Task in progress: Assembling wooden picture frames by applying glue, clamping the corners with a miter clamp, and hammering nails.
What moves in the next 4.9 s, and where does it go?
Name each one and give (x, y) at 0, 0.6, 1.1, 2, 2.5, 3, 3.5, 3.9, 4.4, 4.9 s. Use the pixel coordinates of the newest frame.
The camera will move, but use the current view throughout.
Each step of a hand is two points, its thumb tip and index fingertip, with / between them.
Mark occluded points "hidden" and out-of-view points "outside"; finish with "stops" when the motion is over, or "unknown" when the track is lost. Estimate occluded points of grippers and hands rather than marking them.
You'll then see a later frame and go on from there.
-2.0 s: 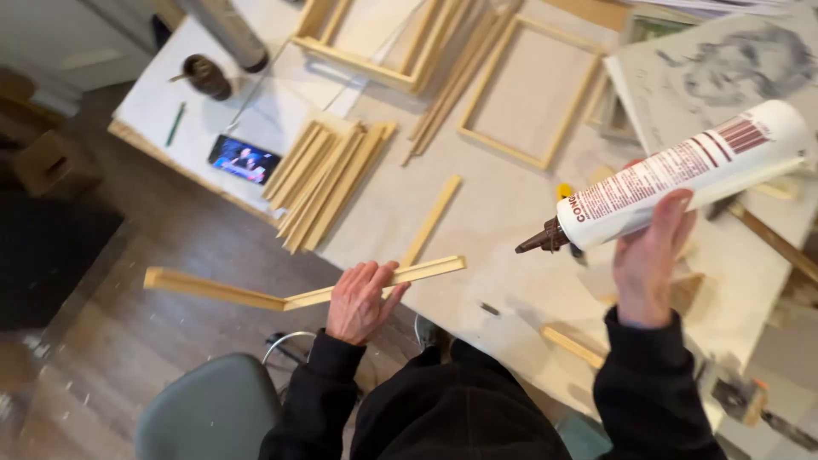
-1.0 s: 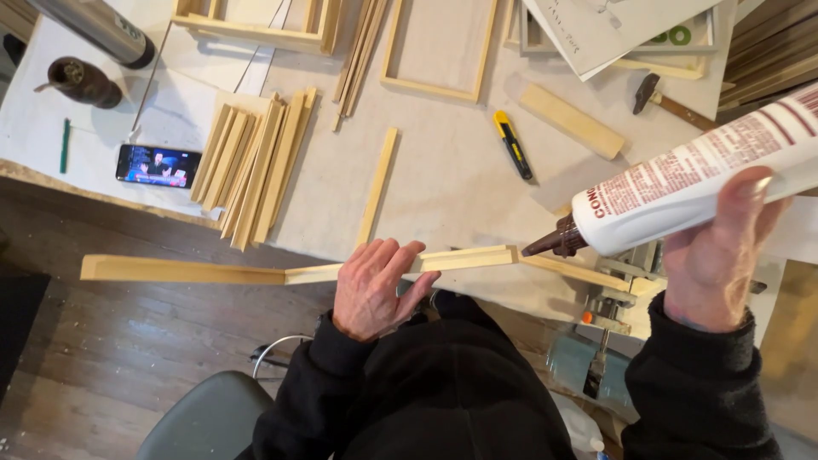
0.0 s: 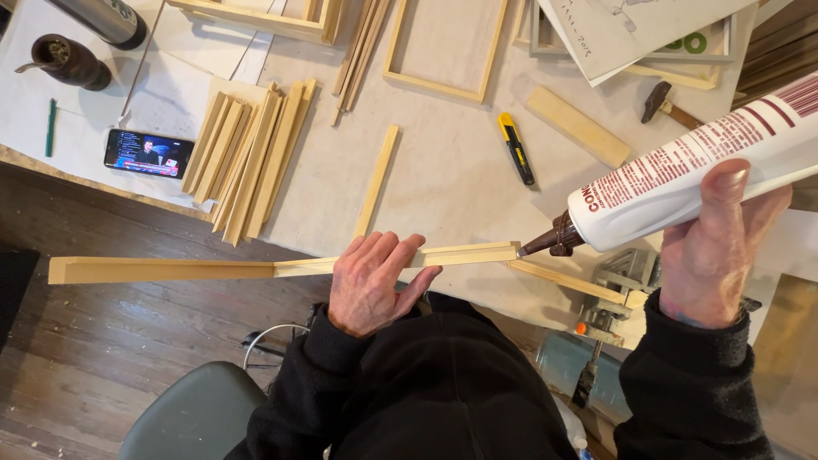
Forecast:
white glue bottle with brown nozzle: (697, 170) (647, 152) (510, 130) (508, 130) (516, 123) (560, 121) (629, 197) (628, 201) (617, 187) (559, 185)
L-shaped wooden frame half: (285, 268) (310, 272) (371, 266) (378, 263) (377, 261) (303, 266) (289, 223) (293, 231) stops
L-shaped wooden frame half: (371, 204) (371, 204) (371, 204) (371, 204) (371, 204) (371, 204) (371, 204) (371, 204) (297, 294) (195, 364)
left hand: (436, 268)/(419, 241) (460, 256)/(441, 239) (511, 267)/(484, 255) (517, 270)/(491, 258) (517, 269)/(491, 257) (393, 213)/(393, 193) (339, 159)/(333, 148) (354, 163)/(340, 147) (350, 264)/(349, 256) (325, 281)/(318, 269)
right hand: (727, 173)/(734, 137) (743, 161)/(708, 116) (554, 140)/(561, 84) (546, 137)/(580, 78) (555, 141)/(599, 90) (648, 138)/(596, 111) (692, 194)/(661, 177) (680, 216)/(650, 182) (687, 181)/(637, 162) (615, 187)/(591, 147)

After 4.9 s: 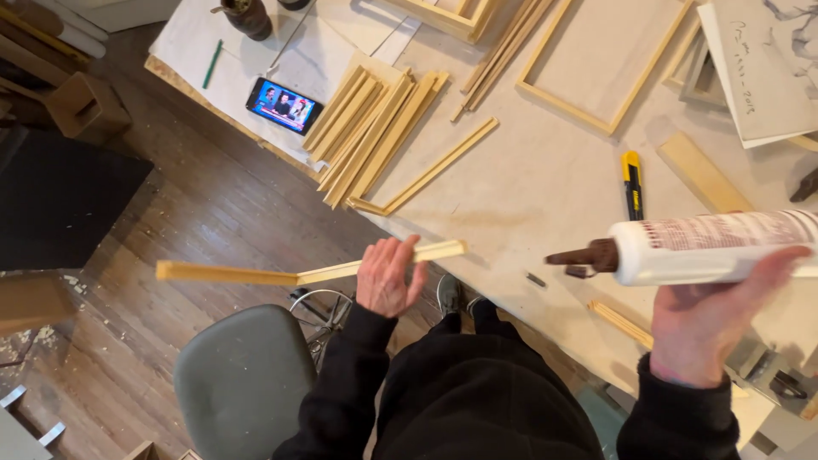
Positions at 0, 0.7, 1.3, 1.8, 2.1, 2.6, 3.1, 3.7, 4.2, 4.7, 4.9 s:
white glue bottle with brown nozzle: (709, 249) (717, 233) (723, 233) (699, 201) (622, 185) (613, 202) (623, 205) (629, 205) (693, 139) (594, 116) (583, 117)
L-shaped wooden frame half: (307, 277) (330, 239) (318, 244) (342, 265) (414, 270) (424, 266) (431, 263) (434, 261) (416, 267) (338, 289) (322, 292)
left hand: (414, 255)/(411, 242) (469, 267)/(463, 233) (468, 270)/(461, 233) (506, 277)/(496, 246) (580, 299)/(571, 282) (588, 306)/(575, 292) (595, 308)/(584, 292) (596, 308)/(587, 292) (572, 305)/(572, 283) (494, 308)/(488, 285) (488, 307)/(482, 273)
right hand: (791, 272)/(760, 223) (757, 242)/(756, 211) (755, 245)/(759, 208) (794, 245)/(811, 181) (713, 212)/(703, 163) (693, 222)/(681, 167) (708, 237)/(721, 186) (713, 246)/(721, 185) (790, 175)/(775, 118) (591, 139)/(587, 106) (578, 128)/(576, 124)

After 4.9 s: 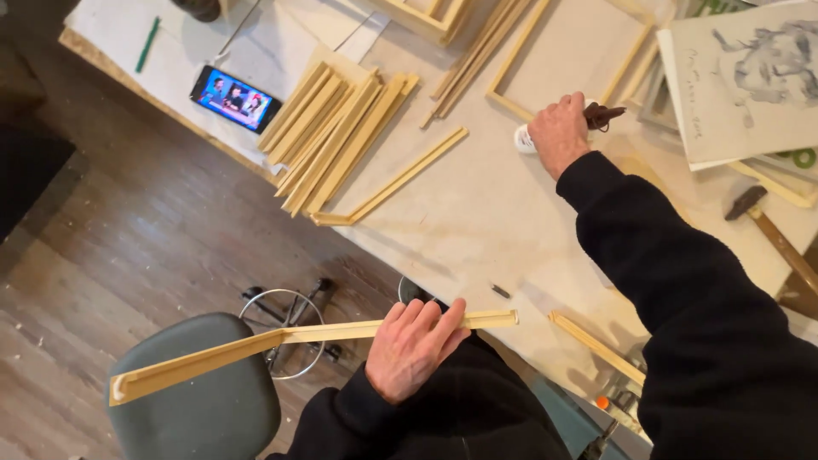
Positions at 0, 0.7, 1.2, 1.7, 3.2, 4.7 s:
white glue bottle with brown nozzle: (562, 129) (585, 130) stops
L-shaped wooden frame half: (293, 335) (289, 298) (346, 320) (393, 371) (398, 413) (492, 401)
left hand: (465, 331)/(461, 298) (456, 335)/(461, 291) (510, 386)/(532, 345) (556, 429)/(584, 390) outside/(592, 424) (429, 314)/(497, 373)
right hand: (556, 139)/(555, 134) (567, 348)/(549, 317) (604, 450)/(596, 419) outside/(646, 434) outside (609, 390)/(622, 310)

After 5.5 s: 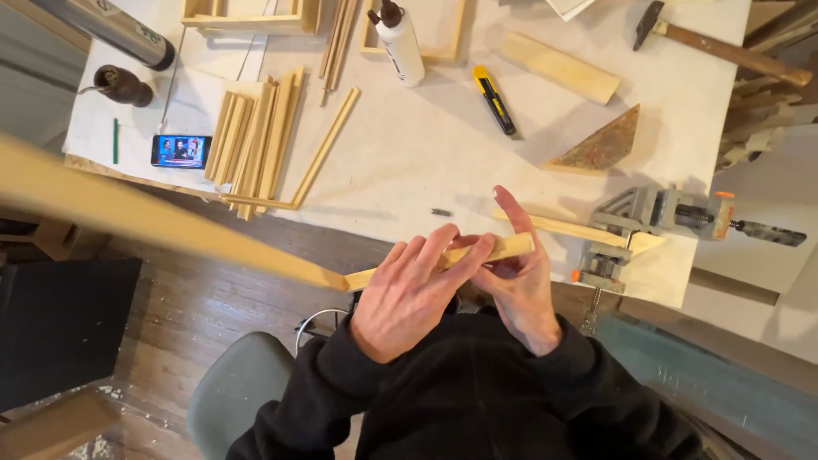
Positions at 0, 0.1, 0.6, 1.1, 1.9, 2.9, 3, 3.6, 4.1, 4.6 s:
L-shaped wooden frame half: (335, 281) (326, 288) (310, 290) (305, 289) (301, 289) (301, 291) (303, 289) (303, 288) (308, 281) (475, 184)
left hand: (447, 276)/(484, 232) (431, 278)/(473, 235) (428, 294)/(461, 255) (429, 295)/(460, 255) (427, 296)/(459, 254) (430, 295)/(460, 251) (429, 298)/(463, 251) (426, 295)/(459, 251) (434, 293)/(468, 250) (529, 309)/(566, 299)
right hand: (466, 267)/(498, 191) (482, 282)/(515, 198) (533, 281)/(518, 260) (534, 278)/(518, 260) (544, 286)/(524, 269) (549, 285)/(529, 260) (538, 287)/(522, 264) (554, 281)/(538, 256) (558, 269)/(532, 243) (525, 223)/(517, 178)

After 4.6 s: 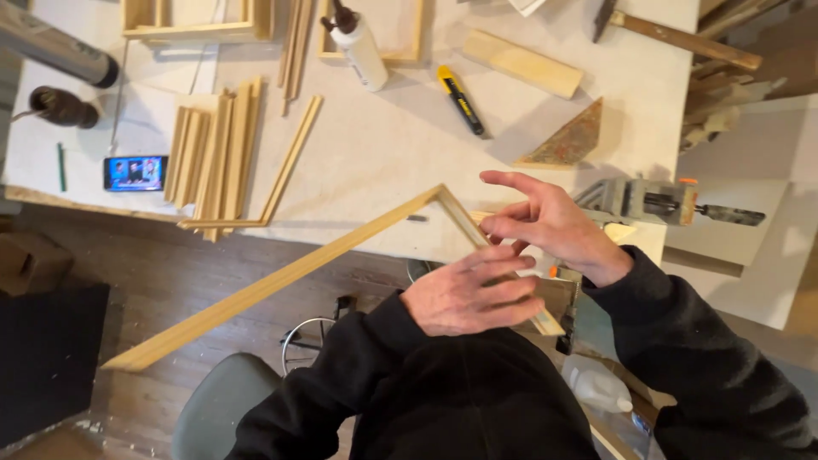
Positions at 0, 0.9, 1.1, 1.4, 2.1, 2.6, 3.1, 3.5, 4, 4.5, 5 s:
L-shaped wooden frame half: (268, 213) (268, 213) (268, 213) (268, 213) (268, 213) (268, 213) (252, 231) (223, 285) (179, 357) (175, 355) (165, 362)
L-shaped wooden frame half: (435, 194) (678, 105) (683, 115) (697, 111) (634, 115) (628, 116) (619, 120) stops
flat rectangular wooden block: (521, 64) (521, 64) (521, 64) (521, 53) (510, 40) stops
yellow and black utility knife: (461, 101) (461, 101) (461, 101) (461, 101) (459, 101) (389, 128) stops
mottled brown triangular wood piece: (571, 139) (559, 168) stops
left hand: (505, 312)/(540, 300) (519, 189)/(527, 168) (493, 131)/(512, 91) (494, 80)/(510, 51) (457, 132)/(473, 118) (349, 167)/(351, 136) (291, 158)/(289, 138) (340, 229)/(342, 196) (355, 328)/(367, 285) stops
right hand: (492, 225)/(480, 178) (673, 142)/(728, 104) (679, 160)/(733, 125) (695, 151)/(748, 125) (637, 148)/(682, 113) (638, 146)/(684, 112) (635, 173)/(661, 142) (529, 225)/(521, 196) (481, 277)/(454, 258) (503, 278)/(476, 263) (486, 274)/(458, 261)

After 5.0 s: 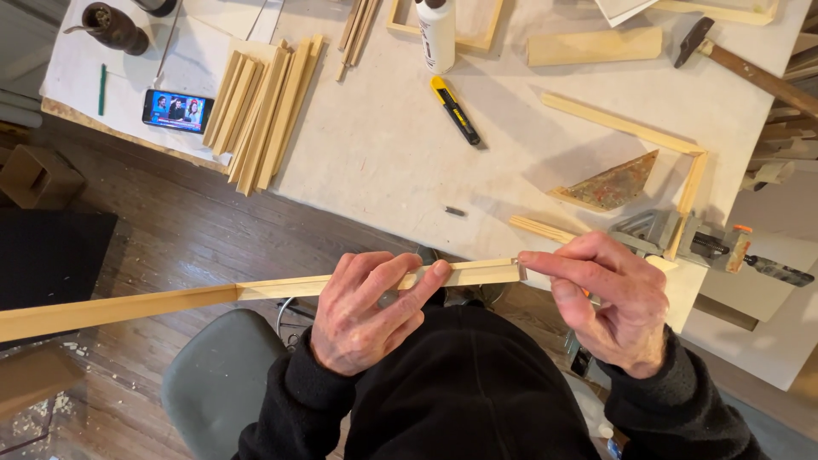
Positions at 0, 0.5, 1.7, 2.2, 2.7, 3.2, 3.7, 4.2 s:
L-shaped wooden frame half: (248, 291) (245, 293) (238, 295) (239, 294) (283, 267) (359, 332) (348, 286) (321, 298)
left hand: (411, 300)/(443, 265) (410, 301)/(442, 268) (405, 300)/(434, 261) (403, 303)/(434, 263) (129, 321)/(96, 258) (238, 224)/(221, 131) (454, 289)/(501, 250) (427, 307)/(477, 275)
right hand: (556, 272)/(533, 254) (556, 276)/(532, 255) (563, 284)/(530, 260) (591, 281)/(559, 256) (508, 233)/(520, 168) (504, 266)/(520, 184) (476, 268)/(506, 197) (571, 305)/(560, 285)

